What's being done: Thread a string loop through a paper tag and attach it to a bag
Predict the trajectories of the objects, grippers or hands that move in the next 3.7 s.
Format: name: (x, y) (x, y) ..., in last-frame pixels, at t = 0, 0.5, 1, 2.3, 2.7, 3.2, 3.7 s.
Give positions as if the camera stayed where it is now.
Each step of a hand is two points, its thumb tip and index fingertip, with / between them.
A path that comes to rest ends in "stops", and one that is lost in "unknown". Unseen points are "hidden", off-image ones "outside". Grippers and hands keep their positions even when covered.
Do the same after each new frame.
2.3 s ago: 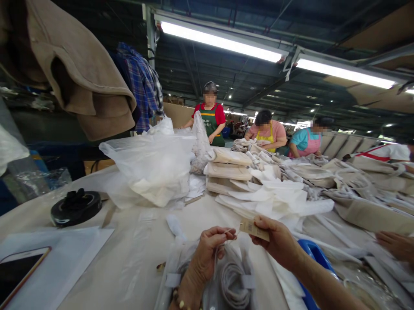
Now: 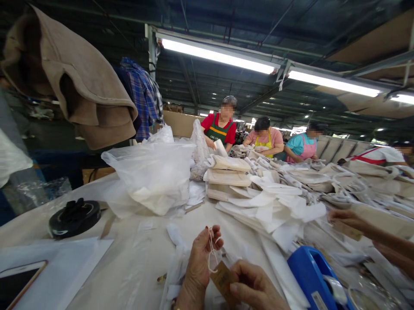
brown paper tag: (224, 282) (224, 275) (224, 269) (253, 240) (247, 239) (240, 238) (232, 236)
white string loop: (212, 257) (214, 254) (216, 252) (235, 233) (231, 234) (226, 235) (220, 236)
left hand: (210, 228)/(212, 232) (209, 229)/(212, 239) (211, 228)/(213, 241) (220, 257)/(222, 261) (214, 248)/(220, 249) (214, 248)/(219, 251) (217, 235)/(220, 246)

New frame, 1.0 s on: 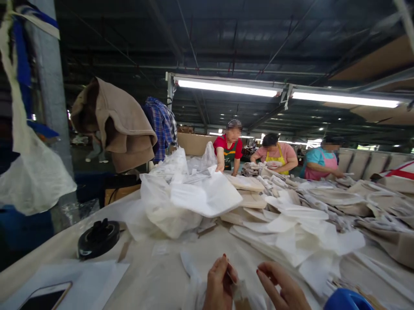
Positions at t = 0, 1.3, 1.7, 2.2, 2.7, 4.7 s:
brown paper tag: (243, 304) (274, 271) (267, 269) (259, 267) (250, 265) hidden
white string loop: (233, 282) (253, 261) (248, 262) (243, 263) (237, 264) hidden
left hand: (226, 253)/(230, 269) (238, 290)/(241, 295) (230, 279)/(237, 280) (230, 278)/(237, 283) (233, 263)/(237, 276) (222, 262)/(224, 270)

